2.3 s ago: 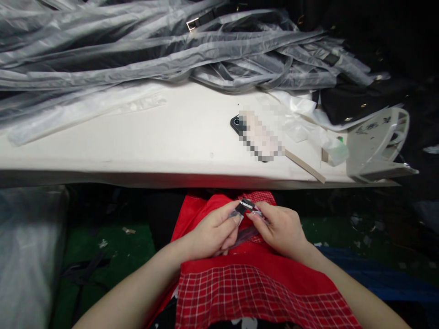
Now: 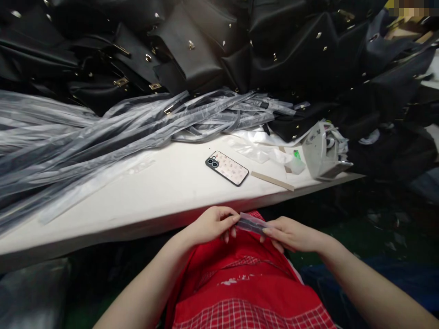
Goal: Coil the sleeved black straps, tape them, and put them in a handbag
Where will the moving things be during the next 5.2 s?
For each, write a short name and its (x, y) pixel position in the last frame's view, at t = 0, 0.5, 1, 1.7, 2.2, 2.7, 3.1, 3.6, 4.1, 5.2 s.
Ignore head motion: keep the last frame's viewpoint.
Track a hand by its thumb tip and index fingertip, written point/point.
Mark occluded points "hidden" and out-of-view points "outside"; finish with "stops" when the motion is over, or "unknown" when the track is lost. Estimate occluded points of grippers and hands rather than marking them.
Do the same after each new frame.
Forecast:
black strap in clear plastic sleeve: (250, 223) (257, 243) (269, 206) (286, 236) (286, 219) (256, 198) (278, 219) (244, 184) (256, 211) (258, 228)
left hand: (242, 214)/(240, 225) (252, 231)/(252, 245) (259, 192)/(268, 202) (287, 226)/(295, 253) (265, 224)/(261, 232) (271, 213)/(270, 200) (270, 202)/(280, 238) (265, 204)/(256, 195) (250, 193)/(256, 223) (269, 236)/(247, 241)
right hand: (263, 230)/(263, 245) (277, 246)/(283, 259) (264, 228)/(255, 230) (287, 230)/(279, 210) (302, 230)/(297, 235) (287, 252)/(281, 258) (283, 238)/(277, 212) (300, 259)/(286, 273) (296, 224)/(291, 231) (275, 236)/(278, 244)

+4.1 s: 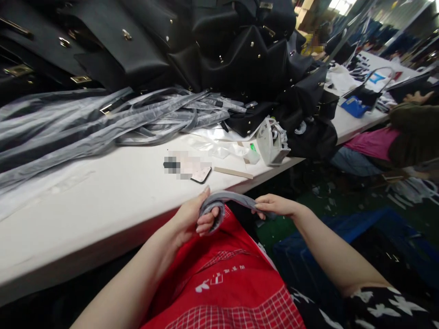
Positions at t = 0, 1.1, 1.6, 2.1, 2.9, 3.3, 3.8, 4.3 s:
black strap in clear plastic sleeve: (218, 204) (222, 219) (211, 230) (215, 207) (219, 245) (218, 242) (216, 239) (216, 238)
left hand: (209, 187)/(217, 214) (232, 223)/(215, 234) (216, 208)/(215, 240) (203, 190)/(216, 200) (221, 232)/(228, 233) (222, 228)/(228, 231) (221, 223)/(226, 227) (220, 224)/(226, 227)
right hand: (254, 206)/(252, 214) (236, 221)/(241, 228) (235, 217)/(239, 227) unknown

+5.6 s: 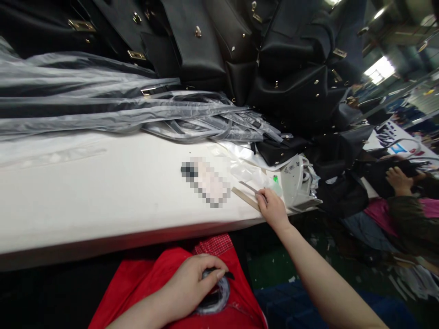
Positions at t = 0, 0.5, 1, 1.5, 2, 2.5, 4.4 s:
black strap in clear plastic sleeve: (213, 292) (210, 300) (206, 305) (220, 312) (219, 309) (220, 312) (245, 267)
strip of white tape: (250, 187) (244, 307) (238, 291) (233, 278) (227, 282) (228, 289) (246, 268)
left hand: (224, 273)/(230, 277) (219, 257)/(227, 277) (221, 263)/(229, 282) (231, 303)/(228, 311) (226, 292)/(223, 303) (228, 305)/(224, 288) (250, 272)/(243, 260)
right hand: (260, 195)/(259, 196) (258, 302)/(267, 314) (223, 306)/(224, 301) (226, 282)/(230, 285) (224, 277)/(222, 291) (226, 303)/(226, 299) (314, 207)/(311, 213)

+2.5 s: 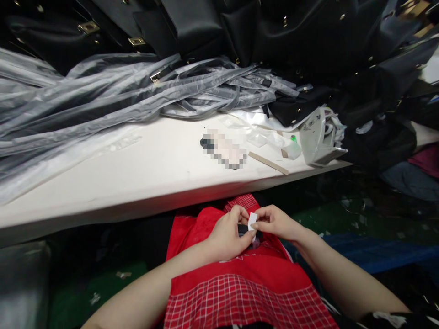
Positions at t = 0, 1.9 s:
black strap in clear plastic sleeve: (248, 235) (265, 207)
strip of white tape: (252, 222) (265, 208)
left hand: (253, 231)/(249, 221) (268, 208)/(263, 204)
right hand: (251, 229)/(252, 229) (335, 156)/(332, 163)

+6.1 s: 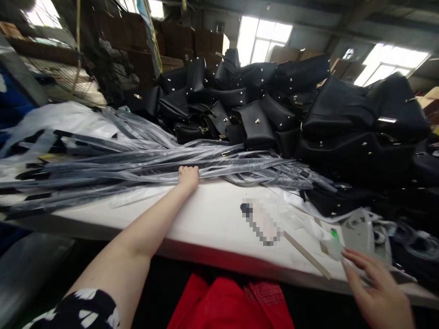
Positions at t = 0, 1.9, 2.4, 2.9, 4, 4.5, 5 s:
black strap in clear plastic sleeve: (190, 175) outside outside (273, 328) (319, 319) (317, 321) (318, 316)
left hand: (197, 177)/(198, 175) outside outside (258, 312)/outside outside (320, 327)/(312, 315) (317, 285)/outside

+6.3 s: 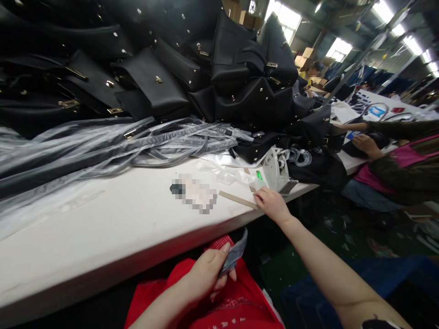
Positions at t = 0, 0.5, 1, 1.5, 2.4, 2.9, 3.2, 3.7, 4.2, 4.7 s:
black strap in clear plastic sleeve: (233, 256) (236, 248) (234, 247) (222, 241) (217, 251) (213, 253) (225, 272) (222, 279) (219, 294) (218, 288)
left hand: (230, 242)/(236, 283) (231, 224)/(245, 256) (231, 249)/(222, 272) (220, 219)/(225, 247) (230, 255)/(216, 271) (200, 222)/(214, 248) (220, 249)/(224, 239) (220, 257)/(229, 257) (221, 265)/(228, 270) (220, 261)/(228, 265)
right hand: (257, 196)/(255, 198) (241, 258)/(234, 246) (264, 246)/(261, 252) (267, 236)/(264, 236) (236, 259)/(239, 261) (221, 251)/(212, 244) (221, 263)/(223, 266) (223, 276)/(218, 279) (241, 204)/(242, 201) (241, 201)/(241, 203)

